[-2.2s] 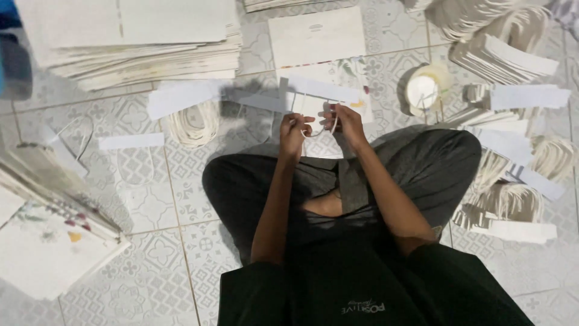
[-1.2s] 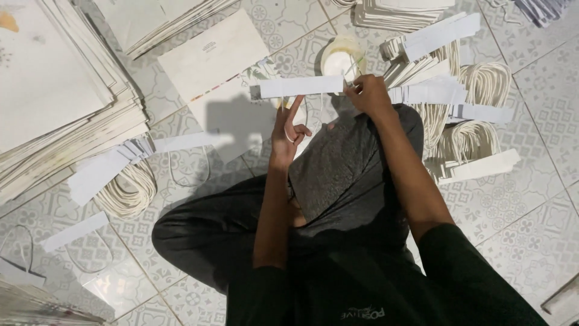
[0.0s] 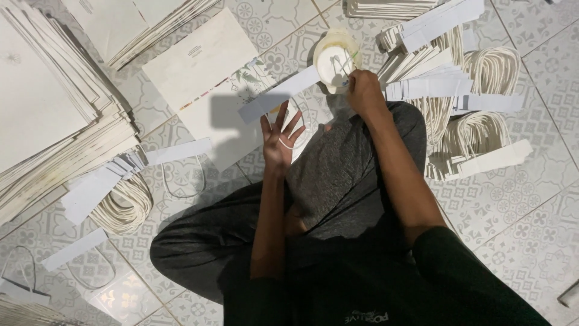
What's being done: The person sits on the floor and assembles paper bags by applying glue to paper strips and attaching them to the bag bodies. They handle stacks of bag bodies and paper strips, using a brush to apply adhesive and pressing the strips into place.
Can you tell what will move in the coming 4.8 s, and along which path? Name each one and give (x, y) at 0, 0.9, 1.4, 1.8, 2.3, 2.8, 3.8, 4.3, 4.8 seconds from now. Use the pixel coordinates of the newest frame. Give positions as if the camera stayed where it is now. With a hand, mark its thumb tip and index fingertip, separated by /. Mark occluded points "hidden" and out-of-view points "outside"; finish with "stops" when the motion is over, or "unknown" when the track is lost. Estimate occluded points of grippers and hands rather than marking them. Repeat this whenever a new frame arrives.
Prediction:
white paper strip with cord handle: (282, 92) (221, 114) (187, 135) (194, 133) (194, 132) (195, 131) (203, 124) (219, 109) (222, 112)
thin glue brush: (343, 69) (303, 91) (185, 175) (182, 168) (190, 158) (206, 143) (216, 132) (223, 126) (209, 139)
left hand: (272, 122)/(268, 109) (223, 145)/(209, 140) (203, 161)/(185, 153) (207, 160)/(187, 146) (203, 158)/(187, 145) (204, 156)/(191, 142) (210, 151)/(197, 136) (216, 133)/(210, 119) (224, 134)/(218, 130)
right hand: (353, 81)/(351, 80) (314, 102)/(311, 100) (201, 175)/(197, 173) (204, 168)/(201, 170) (212, 157)/(209, 159) (219, 150)/(217, 151) (240, 135)/(236, 134) (249, 132)/(246, 130) (235, 140)/(233, 138)

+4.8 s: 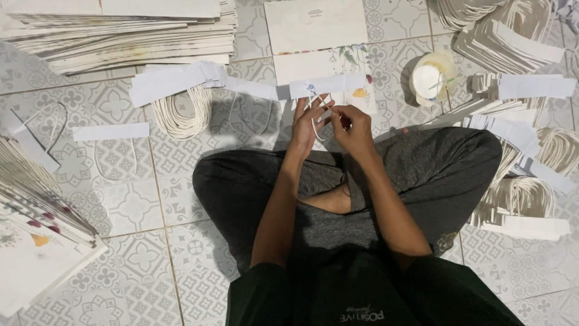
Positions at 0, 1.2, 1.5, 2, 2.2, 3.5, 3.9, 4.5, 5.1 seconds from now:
white paper strip with cord handle: (327, 86) (325, 86) (325, 86) (327, 88) (326, 88) (339, 92) (347, 91) (354, 111) (329, 145)
thin glue brush: (321, 100) (357, 96) (333, 95) (318, 100) (331, 99) (440, 103) stops
left hand: (318, 106)/(313, 101) (310, 100)/(307, 92) (311, 99)/(307, 93) (320, 107)/(306, 95) (316, 104)/(305, 96) (321, 114)/(317, 111) (320, 115)/(326, 113) (303, 124)/(311, 105) (320, 96)/(320, 88)
right hand: (335, 113)/(333, 112) (364, 111)/(362, 107) (345, 112)/(341, 109) (331, 116)/(328, 113) (340, 115)/(338, 111) (397, 106)/(390, 108) (370, 118)/(360, 116) (341, 148)/(338, 142) (329, 187)/(324, 180)

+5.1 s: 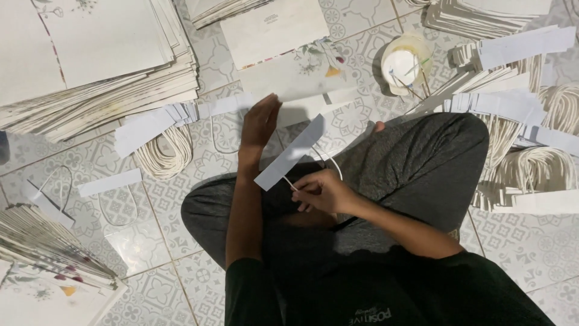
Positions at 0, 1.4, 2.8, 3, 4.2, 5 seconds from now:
white paper strip with cord handle: (290, 153) (276, 111) (305, 125) (305, 124) (309, 116) (310, 117)
left hand: (280, 105)/(279, 97) (284, 101)/(283, 103) (292, 114)/(291, 107) stops
right hand: (297, 194)/(293, 188) (301, 134)/(302, 131) (342, 122)/(341, 121) (340, 122)/(339, 120) stops

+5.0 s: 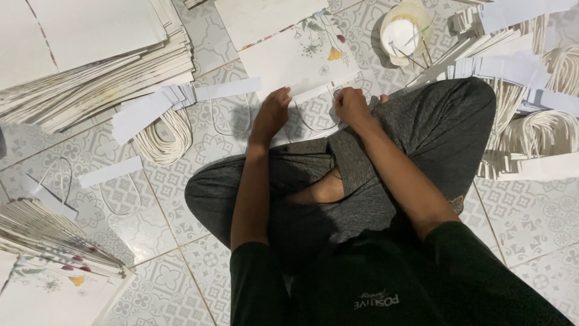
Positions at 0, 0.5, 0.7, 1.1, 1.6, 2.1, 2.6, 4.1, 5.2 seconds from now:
white paper strip with cord handle: (311, 96) (312, 103) (298, 125) (298, 125) (298, 125) (298, 125) (298, 125) hidden hidden
white paper strip with cord handle: (228, 89) (228, 89) (228, 89) (228, 89) (228, 89) (228, 89) (232, 82) (350, 54) (351, 55)
thin glue brush: (409, 58) (409, 58) (409, 58) (409, 58) (409, 58) (409, 58) (409, 58) (414, 44) (426, 46)
left hand: (292, 100)/(290, 92) (297, 102)/(294, 98) (294, 109)/(293, 100) (289, 112)/(290, 98) (292, 107)/(294, 96) (284, 105)/(282, 93) (223, 98)/(219, 99) (331, 71)/(331, 55) (335, 75)/(331, 56)
right hand: (338, 105)/(336, 102) (339, 104)/(338, 102) (336, 94)/(336, 90) (298, 112)/(298, 94) (307, 111)/(300, 94) (334, 86)/(337, 77) (331, 86)/(334, 76) (423, 56)/(422, 59) (428, 67)/(432, 66)

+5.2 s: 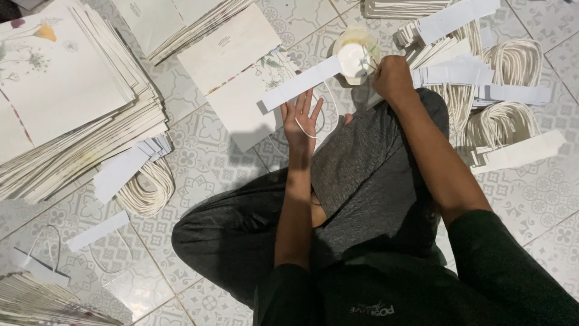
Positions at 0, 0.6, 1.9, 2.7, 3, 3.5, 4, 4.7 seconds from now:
thin glue brush: (371, 62) (308, 90) (296, 100) (310, 90) (327, 82) (316, 86) (329, 80) (293, 103)
right hand: (380, 79)/(383, 78) (330, 100)/(328, 99) (313, 107)/(314, 110) (324, 100)/(326, 102) (342, 92)/(340, 95) (334, 97)/(332, 99) (343, 92)/(340, 94) (311, 109)/(312, 112)

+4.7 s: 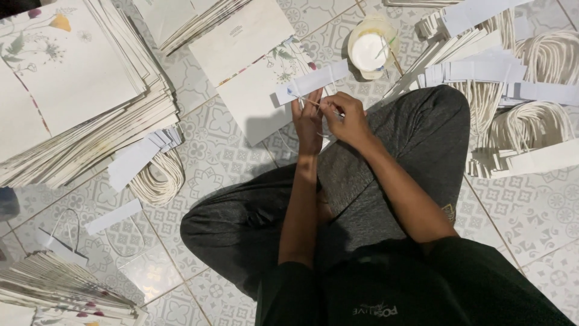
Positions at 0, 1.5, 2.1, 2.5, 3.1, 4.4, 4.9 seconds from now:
white paper strip with cord handle: hidden hidden hidden hidden hidden (258, 166) (273, 167)
white paper strip with cord handle: (312, 82) (301, 82) (294, 82) (297, 78) (315, 82) (340, 58) (351, 54)
thin glue brush: (304, 99) (335, 78) (389, 52) (371, 79) (371, 79) hidden hidden
flat floral paper bag: (256, 64) (256, 64) (256, 64) (256, 64) (256, 64) (179, 85) (244, 91)
left hand: (311, 95)/(299, 83) (296, 101)/(287, 85) (293, 104)/(279, 89) (292, 98)/(288, 86) (262, 121)/(238, 129) (215, 119)/(222, 128) (297, 91)/(298, 96)
right hand: (322, 105)/(323, 107) (349, 87)/(350, 90) (369, 74)/(385, 59) (330, 91)/(326, 104) (307, 131)/(305, 125) (322, 110)/(320, 107) (327, 103)/(327, 102)

